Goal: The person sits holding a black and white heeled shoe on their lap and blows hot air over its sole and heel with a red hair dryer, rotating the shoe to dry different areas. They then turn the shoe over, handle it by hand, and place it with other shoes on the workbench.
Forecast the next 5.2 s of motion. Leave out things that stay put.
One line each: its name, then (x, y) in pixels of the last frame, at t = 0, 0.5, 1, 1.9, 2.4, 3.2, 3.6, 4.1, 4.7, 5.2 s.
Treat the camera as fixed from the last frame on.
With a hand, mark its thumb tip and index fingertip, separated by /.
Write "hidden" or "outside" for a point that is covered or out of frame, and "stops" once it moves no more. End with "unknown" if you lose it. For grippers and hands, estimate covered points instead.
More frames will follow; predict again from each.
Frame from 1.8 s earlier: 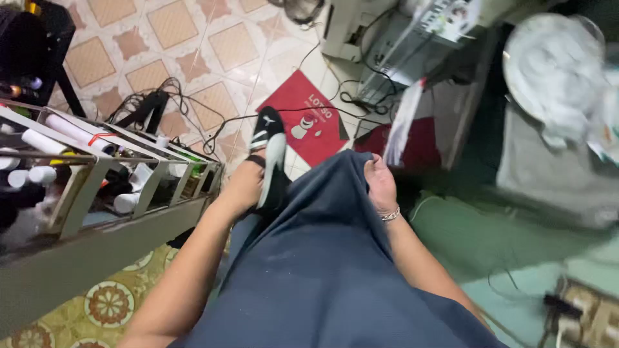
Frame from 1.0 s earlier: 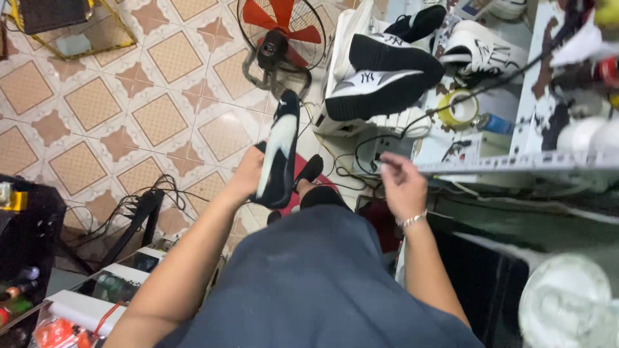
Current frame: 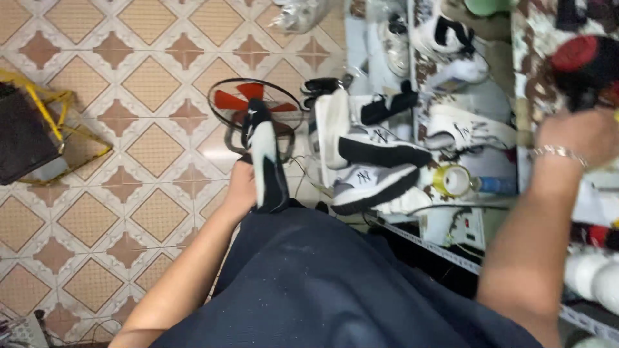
black and white Puma strap shoe: (264, 157) (237, 125) (245, 122) (281, 138) (299, 160) (307, 179) (300, 197) (295, 195) (301, 188) (302, 188)
red and black hair dryer: (586, 68) hidden hidden (383, 231) (398, 229) (439, 217) (435, 224) (419, 225) stops
left hand: (266, 173)/(266, 170) (242, 148)/(249, 120) (251, 144)/(258, 113) (269, 157)/(286, 132) (303, 180)/(314, 152) (311, 193)/(315, 187) (301, 206)/(305, 205) (291, 210)/(298, 209) (288, 187)/(299, 199) (289, 190)/(297, 197)
right hand: (559, 115)/(589, 119) (581, 154)/(578, 159) unknown

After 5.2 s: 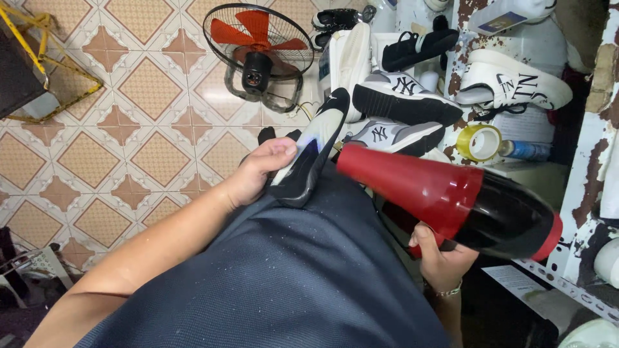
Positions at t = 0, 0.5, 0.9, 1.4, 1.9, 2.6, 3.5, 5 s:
black and white Puma strap shoe: (310, 148) (312, 146) (312, 151) (307, 146) (307, 146) (312, 142) (317, 138) (310, 104)
left hand: (295, 151)/(304, 158) (305, 177)/(304, 163) (303, 178)/(300, 166) (306, 190)/(302, 160) (308, 193)/(305, 162) (310, 190)/(310, 162) (312, 194)/(319, 143) (292, 170)/(301, 121)

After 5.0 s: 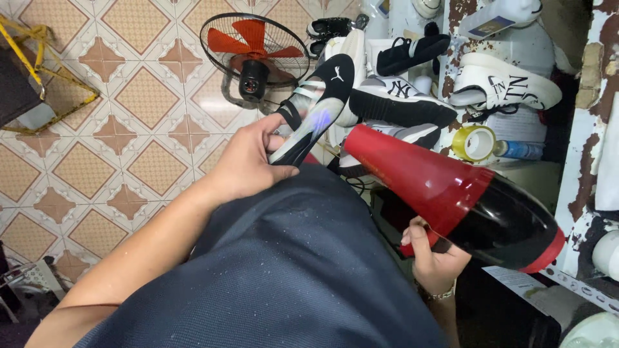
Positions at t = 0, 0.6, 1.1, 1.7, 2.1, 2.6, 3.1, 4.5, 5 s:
black and white Puma strap shoe: (312, 110) (309, 106) (312, 109) (313, 115) (313, 116) (313, 117) (310, 113) (308, 121) (303, 126)
red and black hair dryer: (455, 197) (448, 191) (441, 193) (441, 196) (440, 195) (442, 194) (442, 195) (439, 203) (450, 194)
left hand: (296, 174)/(303, 127) (289, 165)/(300, 129) (295, 169)/(300, 118) (297, 170)/(302, 116) (296, 172)/(302, 112) (296, 172)/(302, 115) (295, 169)/(300, 112) (295, 167)/(301, 116) (291, 154)/(290, 128)
right hand: (416, 226)/(423, 216) (411, 220)/(420, 211) (411, 222)/(425, 207) (407, 223)/(417, 211) (406, 224)/(417, 212) (407, 224)/(418, 213) (405, 229)/(413, 218) (407, 231)/(415, 218) (410, 223)/(410, 219)

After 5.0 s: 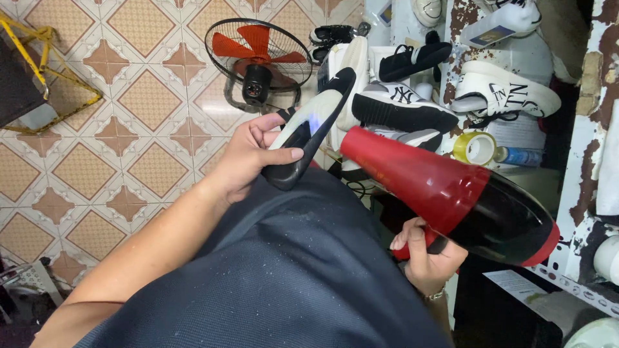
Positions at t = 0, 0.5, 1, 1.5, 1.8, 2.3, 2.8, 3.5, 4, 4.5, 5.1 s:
black and white Puma strap shoe: (309, 128) (311, 128) (315, 126) (308, 114) (296, 104) (288, 88) (293, 88) (301, 89) (307, 94) (308, 93) (311, 98)
red and black hair dryer: (453, 196) (440, 193) (431, 194) (440, 193) (450, 195) (456, 189) (457, 187) (454, 183) (446, 185) (441, 186) (435, 189)
left hand: (298, 155)/(296, 130) (302, 159)/(301, 130) (307, 159)/(308, 126) (303, 158)/(297, 117) (294, 155)/(289, 99) (294, 159)/(285, 90) (299, 158)/(290, 92) (304, 161)/(298, 96) (301, 164)/(294, 101) (300, 148)/(300, 104) (299, 150)/(302, 98)
right hand: (413, 225)/(413, 221) (409, 223)/(408, 218) (403, 223)/(413, 208) (410, 223)/(416, 206) (416, 226)/(419, 215) (423, 225)/(420, 217) (423, 223)/(420, 215) (417, 218)/(418, 211) (411, 215)/(416, 208) (403, 219)/(416, 206) (403, 219)/(412, 209)

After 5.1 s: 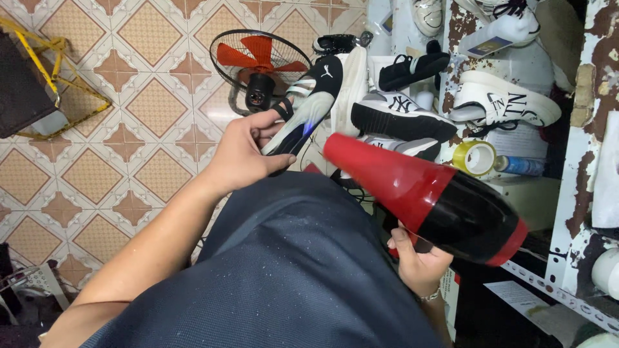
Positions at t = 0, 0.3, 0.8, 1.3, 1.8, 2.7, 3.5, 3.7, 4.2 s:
black and white Puma strap shoe: (304, 110) (302, 126) (275, 134) (264, 144) (263, 147) (272, 153) (296, 154) (300, 153) (308, 144)
red and black hair dryer: (429, 199) (439, 197) (417, 184) (389, 169) (386, 164) (381, 165) (399, 190) (410, 193) (436, 181)
left hand: (293, 160)/(296, 110) (290, 161)/(295, 107) (250, 92)/(264, 115) (245, 90)/(263, 126) (249, 89)/(267, 127) (256, 99)/(270, 131) (278, 101)/(289, 131) (282, 99)/(294, 130) (295, 144)/(304, 134)
right hand: (397, 229)/(406, 219) (403, 227)/(411, 217) (392, 219)/(398, 213) (375, 210)/(378, 208) (376, 204)/(379, 203) (381, 206)/(382, 209) (397, 225)/(396, 230) (401, 229)/(399, 230) (419, 225)/(413, 224)

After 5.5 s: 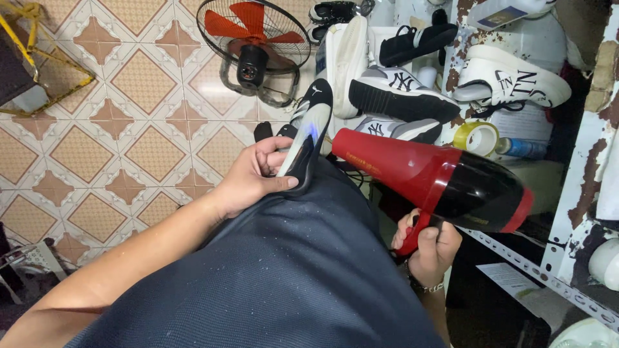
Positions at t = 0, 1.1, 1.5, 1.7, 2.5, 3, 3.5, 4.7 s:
red and black hair dryer: (435, 181) (436, 186) (430, 187) (433, 185) (436, 193) (437, 204) (422, 208) (426, 198)
left hand: (294, 182)/(299, 145) (298, 183)/(304, 146) (300, 182)/(305, 146) (300, 182)/(306, 147) (299, 183)/(302, 152) (299, 176)/(300, 152) (307, 151)/(300, 162) (295, 156)/(289, 165)
right hand: (429, 226)/(409, 220) (416, 226)/(408, 222) (409, 228)/(405, 223) (413, 226)/(408, 223) (415, 231)/(408, 229) (416, 235)/(413, 230) (406, 238)/(409, 230) (407, 232)/(405, 224)

